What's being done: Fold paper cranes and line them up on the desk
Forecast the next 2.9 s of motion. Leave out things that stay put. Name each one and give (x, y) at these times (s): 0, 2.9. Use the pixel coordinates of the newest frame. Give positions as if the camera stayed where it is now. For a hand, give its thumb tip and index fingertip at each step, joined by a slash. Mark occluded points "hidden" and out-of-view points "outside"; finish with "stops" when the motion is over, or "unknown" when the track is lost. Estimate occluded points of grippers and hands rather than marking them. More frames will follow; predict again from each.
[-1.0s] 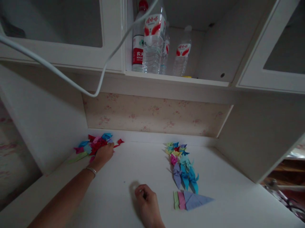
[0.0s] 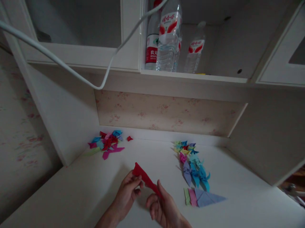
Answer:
red folded paper triangle: (145, 177) (219, 199)
left hand: (141, 177)/(140, 176) (209, 192)/(205, 190)
right hand: (156, 181)/(145, 192) (147, 203)/(143, 194)

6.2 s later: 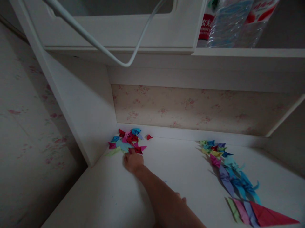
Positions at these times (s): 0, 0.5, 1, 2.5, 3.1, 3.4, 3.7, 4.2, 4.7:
light blue folded paper triangle: (124, 146) (125, 146) (151, 157) (197, 189) (197, 189) (199, 189) (200, 190) (245, 208) (294, 221)
right hand: (126, 157)/(127, 156) (129, 154)/(125, 156) (171, 167)/(169, 165) (209, 189)/(204, 196) (210, 188)/(203, 195) (211, 188)/(204, 195) (214, 189)/(208, 193) (260, 208)/(255, 211) outside

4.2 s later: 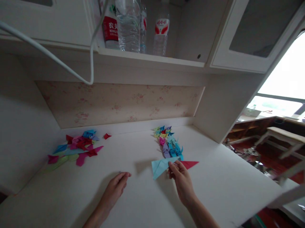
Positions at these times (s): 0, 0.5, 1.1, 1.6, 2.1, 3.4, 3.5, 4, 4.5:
light blue folded paper triangle: (162, 167) (190, 162) (189, 165) stops
small red paper crane: (107, 136) (107, 136) (107, 136) (107, 136) (107, 136) (126, 160) (129, 169) (131, 171) (130, 173)
left hand: (129, 174)/(131, 176) (130, 175)/(132, 177) (131, 176)/(132, 178) (131, 175)/(132, 180) (114, 155)/(117, 158) (121, 162)/(121, 162) (122, 170)/(124, 169) (121, 173)/(123, 170) (124, 174)/(127, 174)
right hand: (171, 163)/(170, 166) (197, 162)/(196, 162) (195, 163)/(203, 155) (193, 164)/(194, 159) (138, 188)/(135, 189) (137, 167)/(134, 168) (139, 165)/(135, 164) (136, 170)/(133, 173) (136, 170)/(133, 175)

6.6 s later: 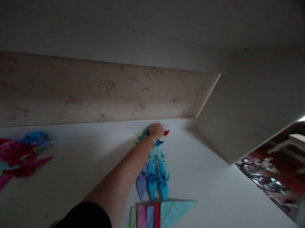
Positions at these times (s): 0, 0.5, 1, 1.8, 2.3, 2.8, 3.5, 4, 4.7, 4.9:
small red paper crane: (24, 170) (24, 170) (24, 170) (24, 170) (24, 170) (35, 168) outside outside (65, 227) (72, 225)
left hand: (162, 131)/(162, 130) (156, 138)/(157, 139) (50, 218)/outside unknown

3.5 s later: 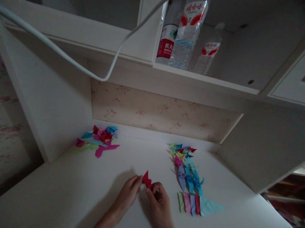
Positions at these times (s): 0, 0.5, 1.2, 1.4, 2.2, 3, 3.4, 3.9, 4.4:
small red paper crane: (147, 181) (147, 184) (150, 183) (152, 184) (149, 182) (200, 156) (197, 153) (192, 152) (193, 153)
left hand: (144, 175)/(144, 184) (145, 179)/(146, 179) (149, 181)/(147, 181) (151, 184)/(148, 183) (147, 181)/(147, 181) (147, 180)/(147, 188) stops
right hand: (149, 187)/(153, 196) (147, 192)/(148, 179) (159, 179)/(154, 185) (161, 179)/(156, 182) (159, 180)/(155, 185) (204, 155)/(202, 156) (200, 153)/(199, 154) (196, 151)/(194, 151) (195, 144)/(193, 145)

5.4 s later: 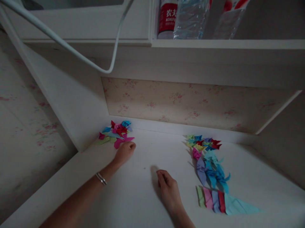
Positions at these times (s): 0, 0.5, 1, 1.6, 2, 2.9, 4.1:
large red paper crane: (122, 130) (122, 130) (134, 142) (161, 166) (162, 170) (161, 179) (159, 177)
right hand: (159, 172)/(155, 176) (160, 172)/(156, 176) (160, 173)/(156, 176) (169, 169)/(165, 164) (167, 170)/(162, 173) (166, 172)/(162, 179) (168, 170)/(163, 181)

